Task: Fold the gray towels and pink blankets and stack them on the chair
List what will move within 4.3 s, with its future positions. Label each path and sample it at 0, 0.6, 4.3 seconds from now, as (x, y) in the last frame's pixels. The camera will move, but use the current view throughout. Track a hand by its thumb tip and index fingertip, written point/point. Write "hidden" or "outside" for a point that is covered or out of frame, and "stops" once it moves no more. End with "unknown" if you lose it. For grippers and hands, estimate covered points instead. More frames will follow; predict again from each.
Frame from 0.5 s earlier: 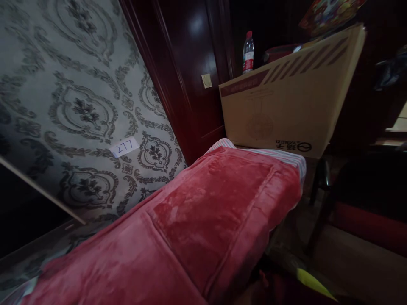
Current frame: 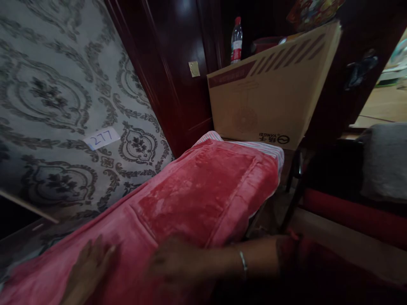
pink fleece blanket: (153, 227) (153, 227) (180, 221)
left hand: (116, 249)/(119, 243) (172, 217)/(167, 204) (170, 182)/(164, 178)
right hand: (162, 281)/(145, 282) (243, 166)/(243, 159) (234, 152)/(232, 154)

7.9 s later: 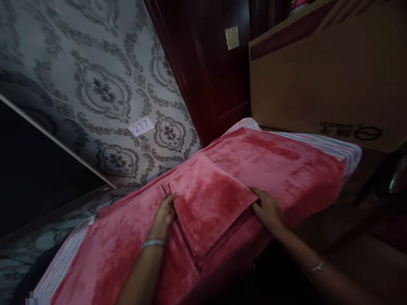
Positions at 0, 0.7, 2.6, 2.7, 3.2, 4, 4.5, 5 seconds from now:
right hand: (254, 201)/(246, 188) (255, 202)/(246, 188) (263, 208)/(254, 194) (264, 207)/(256, 193) (223, 214)/(215, 197) (209, 239)/(200, 225) (199, 252)/(188, 239) (184, 212)/(177, 199)

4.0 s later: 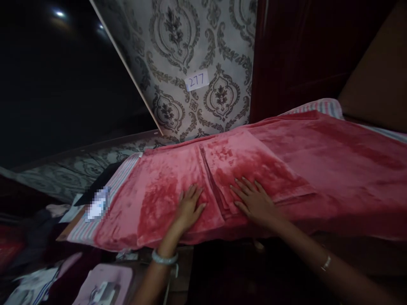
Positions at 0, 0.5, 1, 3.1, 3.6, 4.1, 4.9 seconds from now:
left hand: (206, 202)/(205, 187) (211, 210)/(208, 191) (151, 209)/(151, 203) (130, 221)/(124, 203) (167, 203)/(166, 187) (167, 200)/(165, 185) (196, 204)/(196, 184)
right hand: (235, 198)/(229, 185) (223, 203)/(215, 191) (217, 170)/(212, 158) (159, 168)/(157, 159) (172, 163)/(174, 156) (192, 155)/(193, 150) (197, 178)/(193, 168)

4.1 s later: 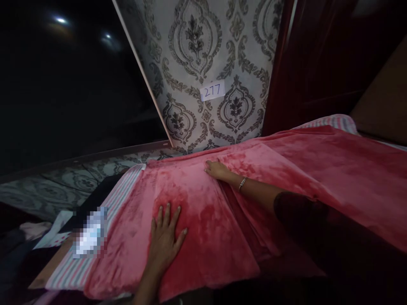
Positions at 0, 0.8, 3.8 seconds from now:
pink fleece blanket: (232, 208) (232, 208) (193, 227)
left hand: (181, 227)/(178, 208) (223, 235)/(219, 207) (137, 251)/(145, 239)
right hand: (206, 170)/(206, 164) (219, 199)/(211, 186) (179, 218)/(177, 208)

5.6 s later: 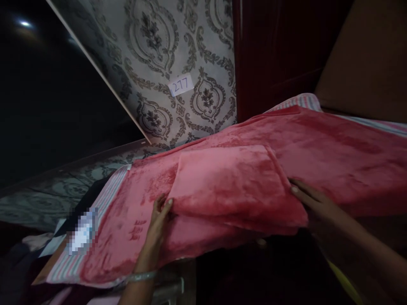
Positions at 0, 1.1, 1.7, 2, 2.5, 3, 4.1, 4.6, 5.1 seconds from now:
pink fleece blanket: (232, 185) (225, 185) (220, 143) (213, 156) (217, 179) stops
left hand: (171, 199)/(166, 195) (177, 192)/(176, 182) (134, 156)/(134, 148) (160, 182)/(155, 171) (177, 184)/(167, 173) (212, 179)/(204, 166) (203, 159)/(199, 151) (201, 160)/(199, 154) (177, 167)/(172, 161)
right hand: (287, 187)/(281, 178) (276, 198)/(274, 176) unknown

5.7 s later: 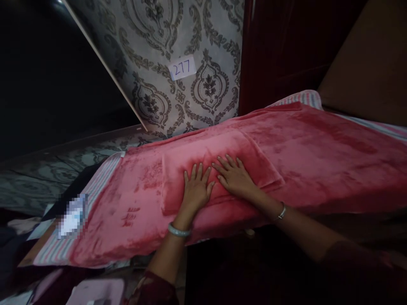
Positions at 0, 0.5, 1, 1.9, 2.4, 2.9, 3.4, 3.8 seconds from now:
left hand: (213, 183)/(211, 169) (172, 195)/(168, 183) (169, 190)/(163, 181) (207, 196)/(211, 181) (199, 196)/(209, 186) (191, 150)/(186, 140) (199, 155)/(195, 147) (185, 158)/(179, 151)
right hand: (217, 177)/(211, 166) (258, 173)/(255, 161) (265, 170)/(262, 156) (241, 188)/(228, 177) (244, 184)/(229, 180) (214, 139)/(212, 128) (204, 153)/(204, 145) (216, 150)/(216, 142)

